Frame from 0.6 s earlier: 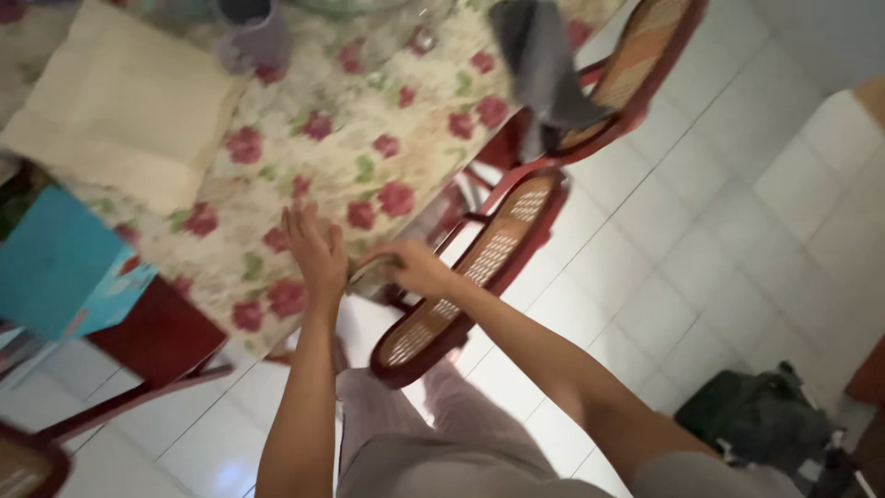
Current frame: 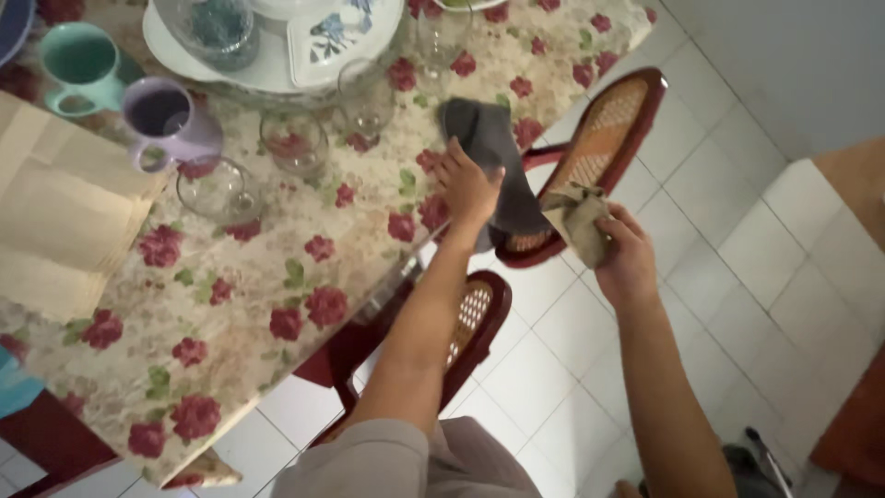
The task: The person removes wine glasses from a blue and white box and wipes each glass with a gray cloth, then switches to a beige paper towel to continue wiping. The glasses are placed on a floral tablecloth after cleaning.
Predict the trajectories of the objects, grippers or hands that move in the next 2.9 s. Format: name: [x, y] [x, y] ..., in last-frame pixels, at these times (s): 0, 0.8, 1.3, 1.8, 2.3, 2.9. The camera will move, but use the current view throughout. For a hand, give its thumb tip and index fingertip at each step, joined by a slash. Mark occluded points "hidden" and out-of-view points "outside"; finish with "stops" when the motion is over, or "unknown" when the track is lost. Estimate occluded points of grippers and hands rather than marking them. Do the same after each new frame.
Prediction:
gray cloth: [495, 163] [230, 353] [229, 380] stops
crumpled beige paper towel: [582, 224] [319, 246] [384, 207] [339, 236] [425, 133] [548, 10]
left hand: [496, 169]/[449, 135] [188, 359]/[123, 371] [326, 283]/[285, 268] [341, 252]/[301, 236] [432, 197]/[397, 172] [493, 134]/[457, 112]
right hand: [601, 221]/[594, 203] [317, 252]/[321, 227] [405, 222]/[386, 200] [369, 249]/[335, 247] [438, 155]/[415, 131] [556, 35]/[545, 16]

